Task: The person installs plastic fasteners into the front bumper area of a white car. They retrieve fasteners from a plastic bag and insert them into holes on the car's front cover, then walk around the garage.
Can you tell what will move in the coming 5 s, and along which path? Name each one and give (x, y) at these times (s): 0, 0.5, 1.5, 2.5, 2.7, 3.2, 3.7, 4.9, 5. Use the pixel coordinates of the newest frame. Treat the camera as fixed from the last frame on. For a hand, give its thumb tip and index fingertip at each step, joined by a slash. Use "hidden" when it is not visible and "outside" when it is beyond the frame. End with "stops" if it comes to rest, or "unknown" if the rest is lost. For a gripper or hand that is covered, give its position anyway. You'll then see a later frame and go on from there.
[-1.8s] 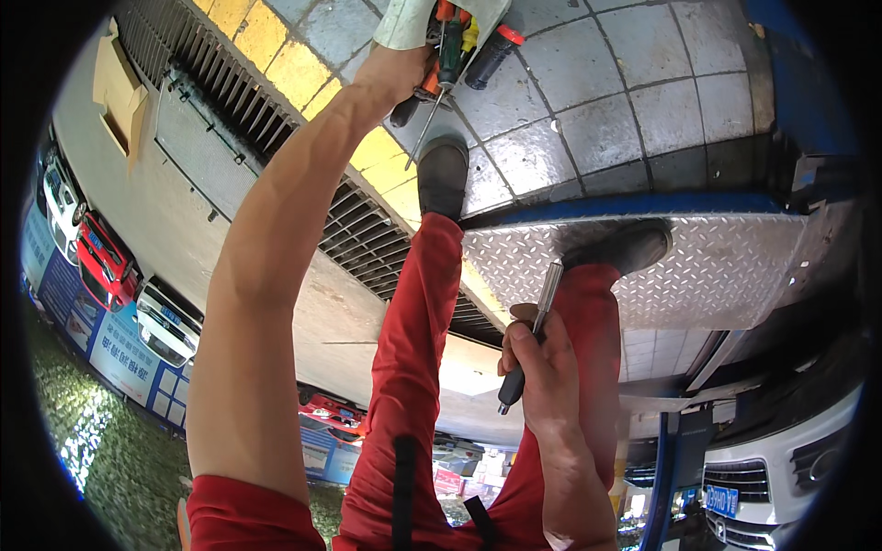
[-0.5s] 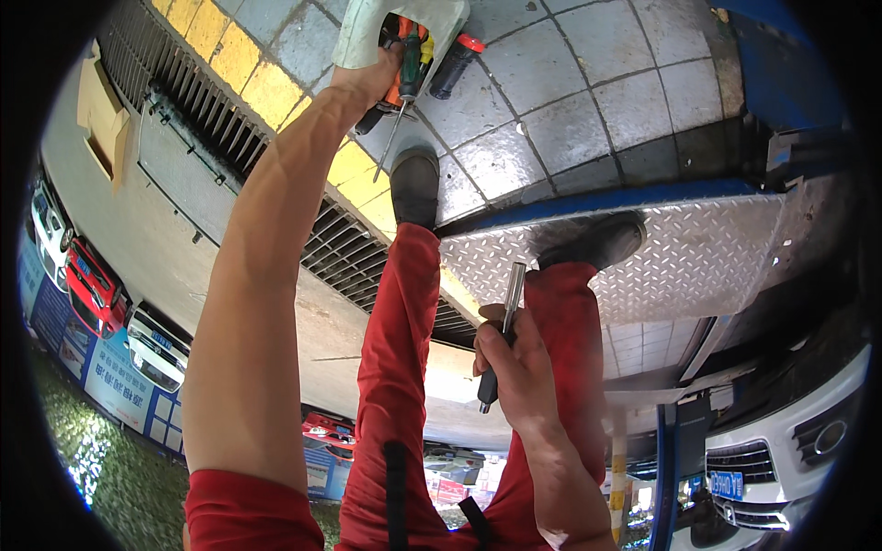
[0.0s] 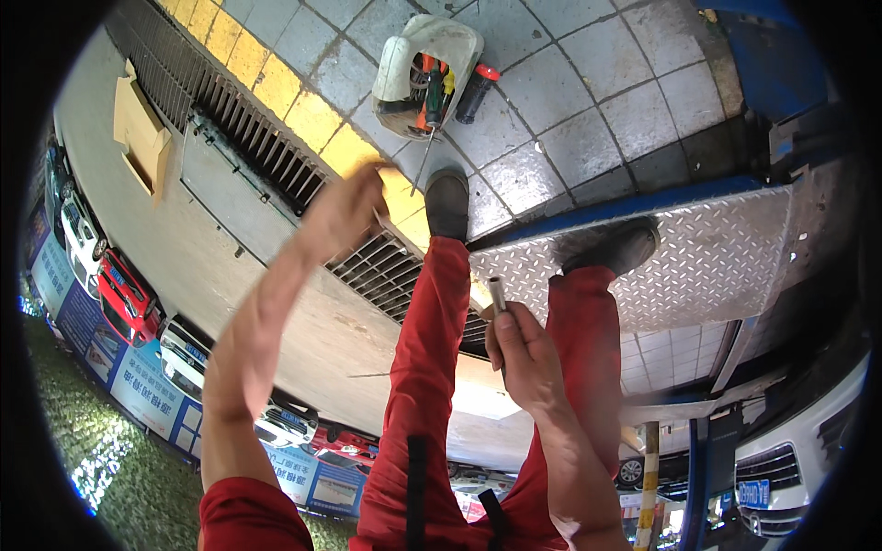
black-handled socket driver: (500, 310) (490, 389) outside outside hidden hidden hidden hidden hidden
small silver socket: (380, 218) (398, 158) outside outside hidden hidden hidden hidden hidden
left hand: (384, 180)/(395, 171) (387, 142)/(401, 163) outside outside unknown
right hand: (499, 315)/(482, 318) (472, 319)/(467, 315) outside outside unknown

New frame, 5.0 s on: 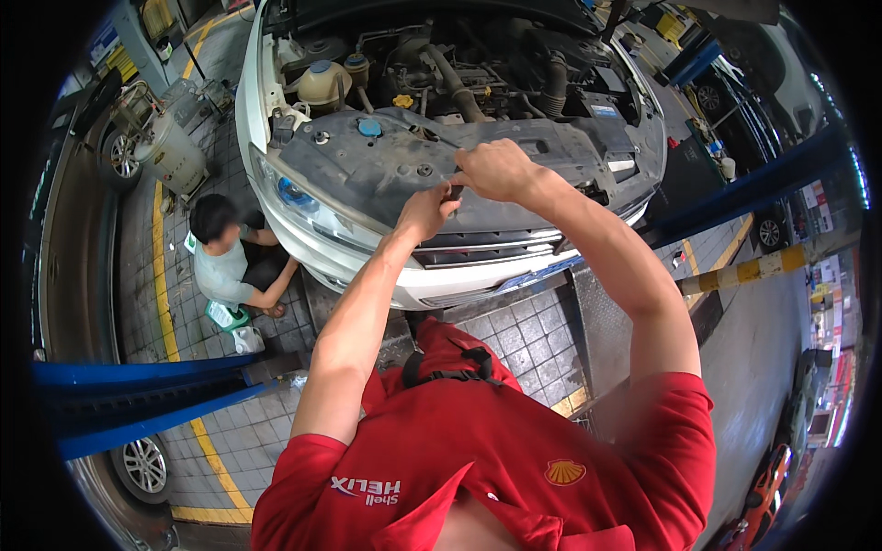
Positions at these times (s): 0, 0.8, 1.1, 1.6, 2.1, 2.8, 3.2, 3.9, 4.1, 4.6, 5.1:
black-handled socket driver: (455, 190) (447, 203) (450, 201) (447, 203) (452, 206) (559, 198) (558, 198) (559, 193) (555, 193) (564, 193) (567, 196)
left hand: (461, 203)/(453, 203) (449, 215)/(446, 207) (448, 216)/(444, 208) (448, 218)/(442, 212) (452, 218)/(445, 213) (456, 232)/(455, 197) (456, 233)/(455, 197) (458, 233)/(456, 199) (459, 232)/(456, 198) (467, 234)/(463, 199) (470, 233)/(465, 199)
right hand: (454, 184)/(466, 166) (452, 190)/(457, 176) (464, 194)/(468, 181) (456, 192)/(462, 184) (455, 197)/(468, 182) (562, 190)/(576, 187) (565, 187)/(580, 185) (559, 178)/(577, 175) (552, 178)/(568, 168) (568, 186)/(573, 177) (574, 184)/(584, 180)

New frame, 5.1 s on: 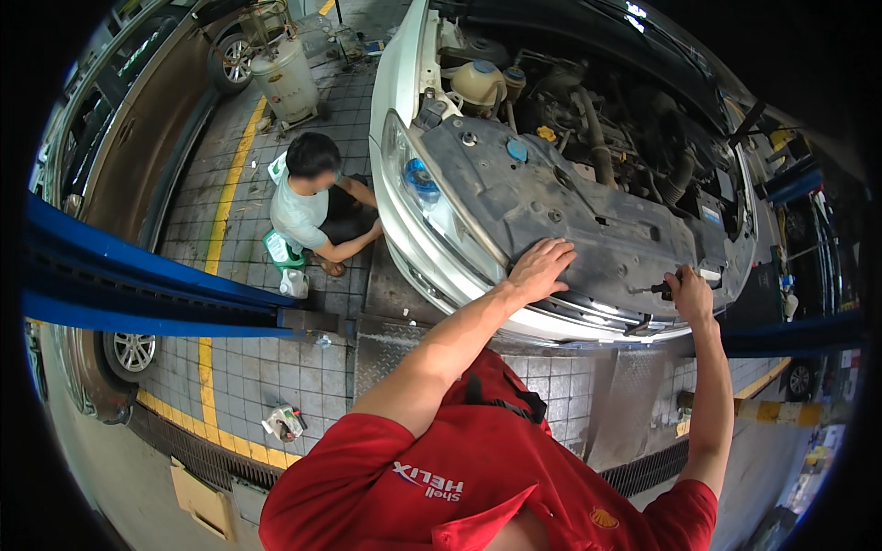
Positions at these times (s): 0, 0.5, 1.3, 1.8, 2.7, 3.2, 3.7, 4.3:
black-handled socket driver: (660, 288) (660, 294) (652, 294) (655, 289) (418, 353) (318, 448) (282, 477) (291, 448)
left hand: (567, 287)/(576, 254) (538, 183)/(520, 155) (518, 150)/(497, 125) (516, 149)/(495, 123) (411, 364)/(425, 356) (317, 448)/(318, 434) (279, 472)/(283, 474) (293, 448)/(293, 448)
right hand: (670, 280)/(680, 280) (670, 288)/(679, 290) (665, 294)/(673, 293) (661, 288)/(671, 288) (438, 378)/(433, 369) (371, 438)/(370, 428) (475, 489)/(476, 492) (368, 510)/(368, 508)

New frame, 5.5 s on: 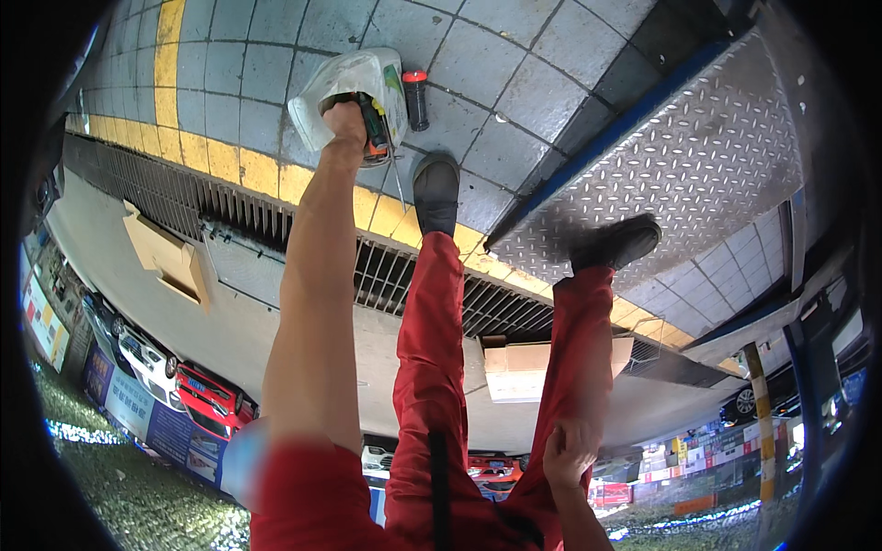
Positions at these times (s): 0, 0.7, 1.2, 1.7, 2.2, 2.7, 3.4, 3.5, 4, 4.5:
small silver socket: hidden outside hidden (799, 490) (795, 455) (799, 437) hidden hidden hidden hidden
left hand: (349, 108)/(350, 109) outside unknown
right hand: (559, 430)/(559, 426) (589, 411)/(588, 402) (647, 425)/(642, 413) (729, 433)/(725, 425) (739, 450)/(736, 443) (795, 441)/(799, 436) (818, 435)/(818, 434) (821, 428)/(821, 427) unknown

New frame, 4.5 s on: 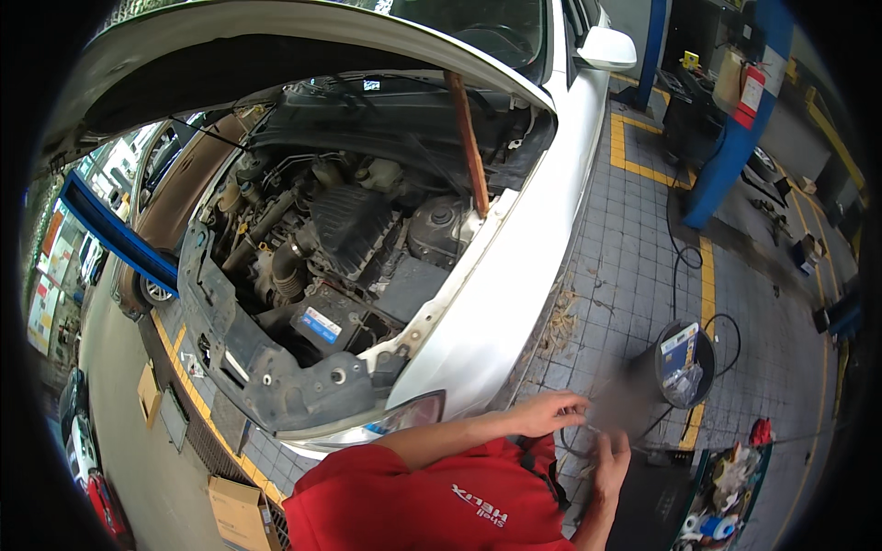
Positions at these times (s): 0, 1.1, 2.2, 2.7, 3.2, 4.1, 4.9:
small silver socket: hidden (669, 186) (629, 74) (648, 75) (662, 83) hidden hidden
left hand: (580, 421)/(587, 406) (666, 185)/(672, 196) (630, 74)/(631, 77) (650, 74)/(647, 75) (663, 83)/(663, 83) (676, 98)/(679, 99) (689, 79)/(692, 79)
right hand: (603, 434)/(600, 432) (700, 222)/(696, 223) (648, 103)/(646, 107) (675, 109)/(674, 113) (676, 110)/(679, 123) (672, 112)/(672, 122) (684, 116)/(678, 124)

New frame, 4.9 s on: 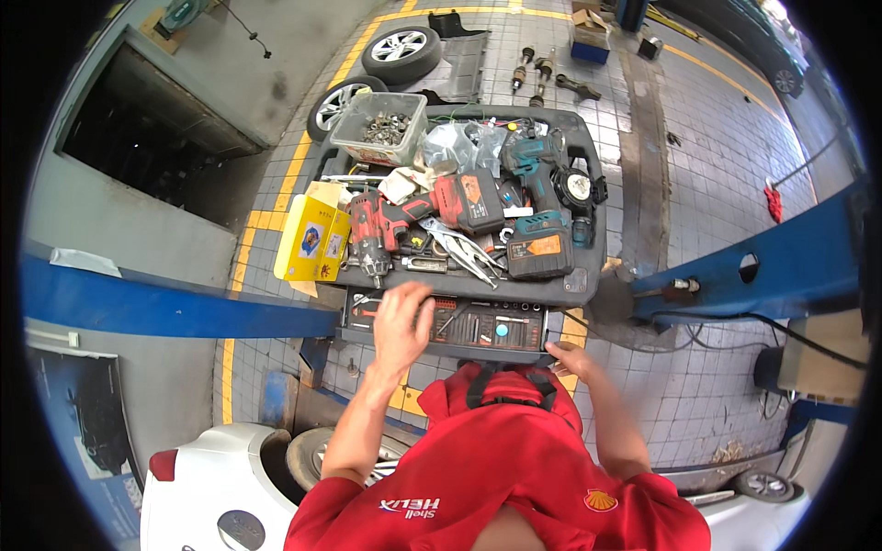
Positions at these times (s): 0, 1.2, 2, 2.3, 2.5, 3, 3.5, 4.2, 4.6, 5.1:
clear plastic bag of black fasteners: (462, 146) (477, 105) (688, 480) (710, 483) (734, 473) (775, 465) (788, 476) (804, 460) (821, 457) hidden
left hand: (430, 305)/(427, 291) (472, 97)/(474, 89) (700, 471)/(697, 462) (711, 482)/(722, 478) (739, 469)/(750, 466) (782, 458)/(787, 455) (797, 474)/(798, 470) (812, 456)/(809, 457) (822, 451)/(818, 451) unknown
right hand: (548, 342)/(550, 350) (589, 350)/(583, 352) (696, 469)/(696, 442) (708, 476)/(716, 458) (730, 466)/(735, 453) (774, 460)/(776, 443) (779, 475)/(784, 465) (797, 467)/(797, 461) unknown

